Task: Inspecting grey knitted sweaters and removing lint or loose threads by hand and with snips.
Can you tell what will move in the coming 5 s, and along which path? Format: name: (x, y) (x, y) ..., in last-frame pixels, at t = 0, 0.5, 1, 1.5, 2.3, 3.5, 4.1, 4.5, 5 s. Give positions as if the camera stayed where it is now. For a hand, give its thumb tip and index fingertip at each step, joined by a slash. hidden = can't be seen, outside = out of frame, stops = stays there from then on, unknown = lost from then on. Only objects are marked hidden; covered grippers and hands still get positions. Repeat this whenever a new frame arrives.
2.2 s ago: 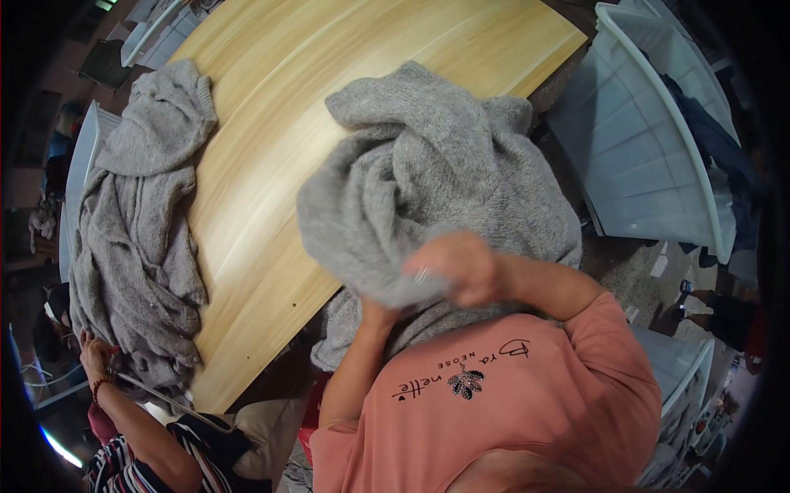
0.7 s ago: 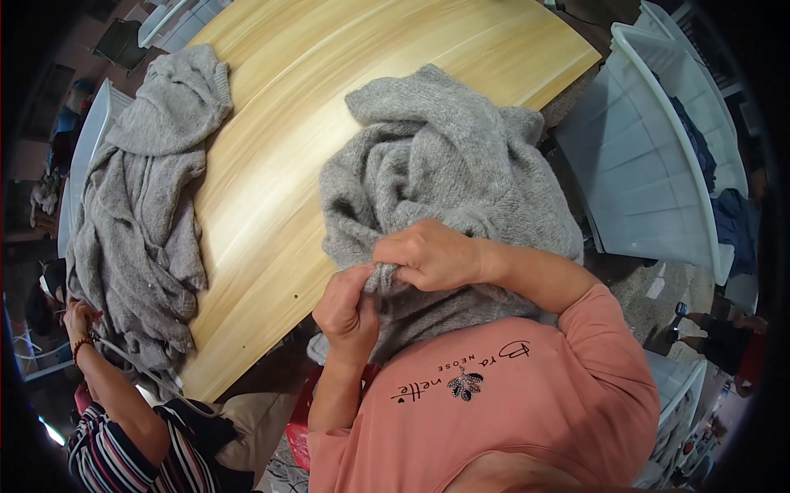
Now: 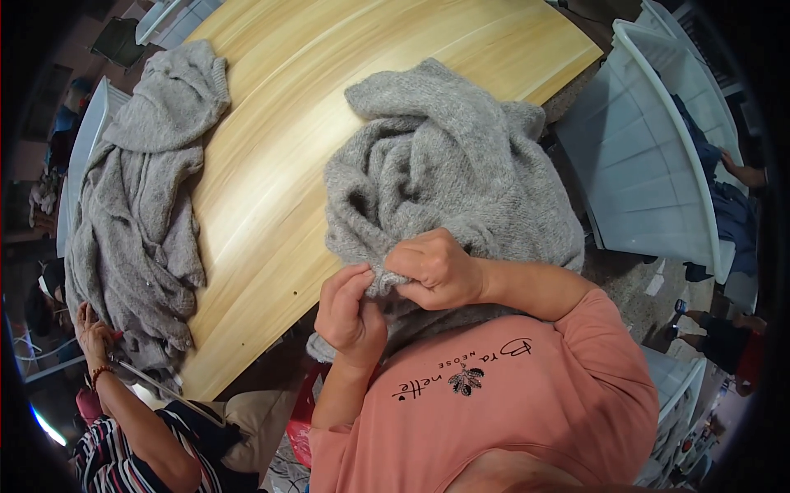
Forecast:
left hand: (359, 292)/(370, 275) (370, 300)/(383, 293) (343, 254)/(348, 250) (360, 258)/(360, 256) (361, 262)/(362, 263) (296, 282)/(302, 280) (389, 279)/(392, 276) (386, 283)/(380, 271) (369, 278)/(374, 275)
right hand: (404, 285)/(396, 273) (397, 282)/(400, 270) (417, 199)/(413, 189) (411, 216)/(396, 192) (439, 245)/(441, 202) (447, 239)/(439, 228) (421, 295)/(416, 289) (405, 280)/(399, 273) (402, 282)/(395, 269)

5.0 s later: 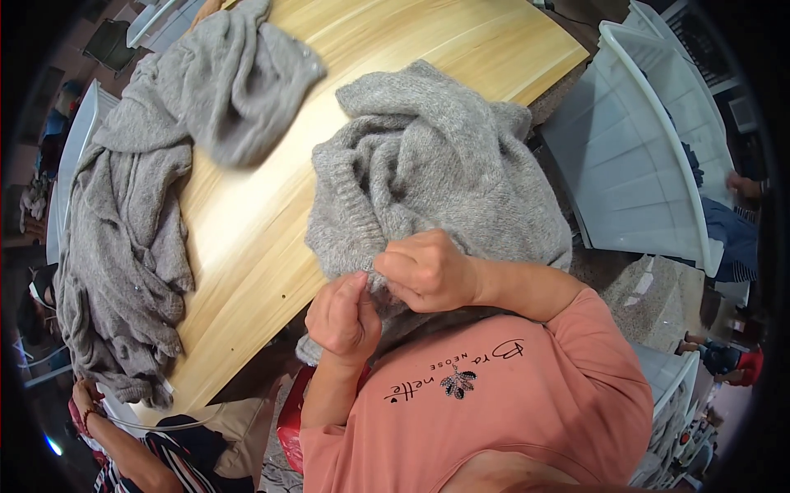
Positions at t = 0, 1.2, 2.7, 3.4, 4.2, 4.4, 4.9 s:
grey knitted cardigan: (411, 197) (411, 201) (454, 168) (480, 176) (458, 189) (452, 190) (445, 181)
left hand: (358, 278)/(363, 275) (350, 283)/(353, 273) (378, 257)/(369, 246) (406, 238)/(399, 234) (331, 255)/(335, 257) (307, 252)/(315, 252) (384, 260)/(382, 257)
right hand: (391, 281)/(384, 268) (393, 272)/(400, 265) (398, 257)/(398, 254) (458, 236)/(459, 230) (489, 244)/(499, 223) (492, 277)/(499, 255) (486, 293)/(477, 291)

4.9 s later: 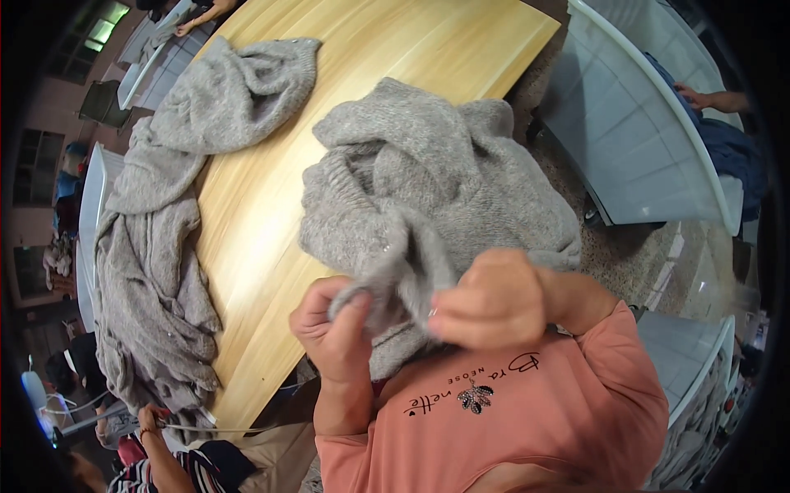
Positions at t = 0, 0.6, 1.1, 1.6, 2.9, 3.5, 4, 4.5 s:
left hand: (358, 293)/(356, 291) (392, 294)/(394, 283) (382, 294)/(378, 285) (381, 296)/(380, 288) (408, 265)/(411, 261) (331, 284)/(337, 278) (383, 308)/(382, 298) (413, 297)/(420, 292)
right hand: (459, 313)/(443, 314) (422, 298)/(412, 295) (415, 282)/(400, 276) (397, 291)/(403, 282) (425, 262)/(425, 259) (471, 269)/(466, 243) (492, 325)/(479, 333) (444, 312)/(439, 312)

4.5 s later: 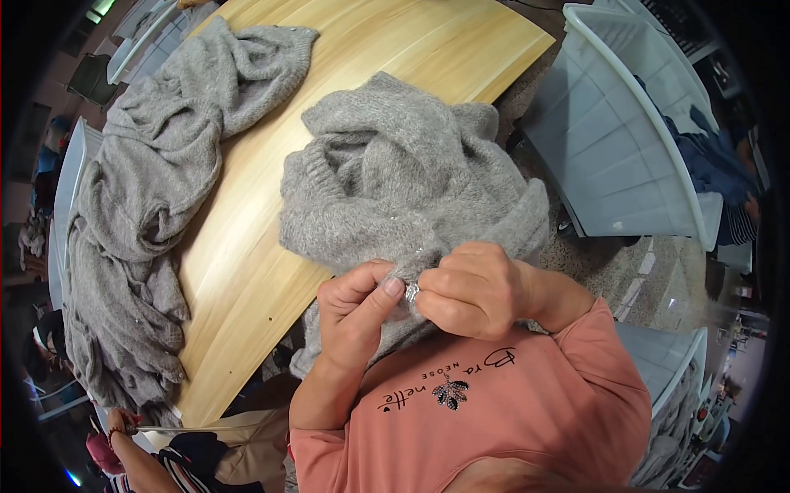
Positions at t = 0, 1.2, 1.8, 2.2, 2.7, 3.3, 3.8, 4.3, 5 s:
grey knitted cardigan: (395, 200) (388, 203) (388, 204) (394, 208) (410, 232) (399, 224) (363, 292) (549, 353) hidden
grey knitted cardigan: hidden hidden hidden hidden hidden hidden hidden (342, 242) (349, 266)
left hand: (400, 285)/(407, 281) (370, 289)/(375, 281) (364, 297)/(370, 288) (360, 292)/(366, 283) (413, 260)/(383, 208) (322, 170)/(321, 159) outside (418, 372)/(428, 350) (295, 376)/(287, 369)
right hand: (430, 303)/(428, 300) (403, 289)/(404, 285) (398, 293)/(401, 289) (386, 274)/(382, 271) (446, 350)/(452, 342) (477, 302)/(461, 277) (431, 256)/(429, 192) (597, 386)/(598, 354) (363, 207)/(345, 171)

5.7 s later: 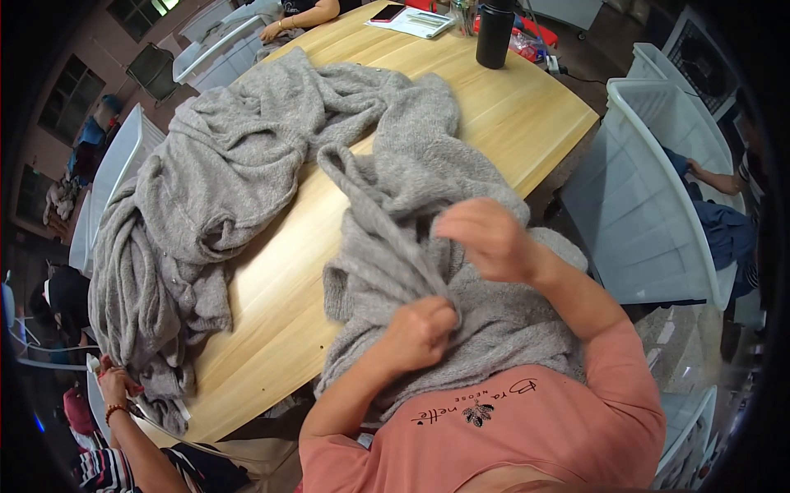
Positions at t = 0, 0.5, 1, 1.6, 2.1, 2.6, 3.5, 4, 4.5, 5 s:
grey knitted cardigan: (413, 283) (418, 290) (414, 271) (428, 274) (440, 289) (436, 297) stops
left hand: (430, 322)/(440, 315) (349, 275)/(338, 277) (338, 240)/(335, 238) (417, 227)/(394, 211) (401, 251)/(398, 241) (402, 261)/(403, 254) (417, 275)/(419, 262) (418, 276)/(422, 273) (411, 294)/(414, 283) (404, 295)/(415, 280)
right hand: (481, 231)/(462, 218) (435, 227)/(434, 219) (418, 229)/(417, 197) (453, 219)/(450, 195) (454, 267)/(451, 250) (438, 286)/(436, 279) (449, 281)/(444, 272) (445, 291)/(437, 286) (438, 291)/(428, 285) (433, 282)/(427, 272)

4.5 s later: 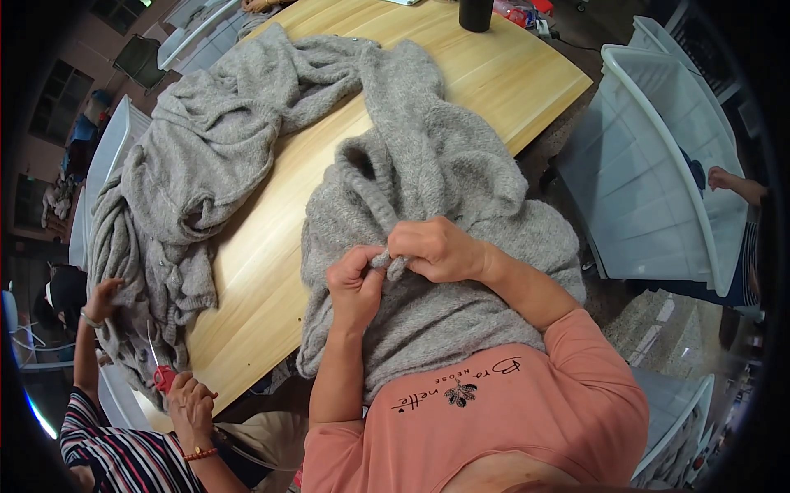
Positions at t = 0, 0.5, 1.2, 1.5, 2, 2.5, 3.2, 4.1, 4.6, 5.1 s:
left hand: (382, 263)/(384, 252) (374, 265)/(382, 249) (372, 251)/(371, 245) (389, 262)/(389, 254) (392, 253)/(390, 249) (399, 258)/(400, 256) (347, 244)/(348, 236) (404, 266)/(405, 257) (396, 262)/(392, 252) (386, 262)/(385, 251)
right hand: (409, 261)/(396, 254) (404, 251)/(397, 240) (420, 221)/(406, 204) (402, 255)/(398, 252) (402, 239)/(403, 242) (403, 256)/(403, 252) (441, 219)/(432, 198) (426, 275)/(423, 274) (409, 256)/(405, 256) (406, 254)/(400, 247)

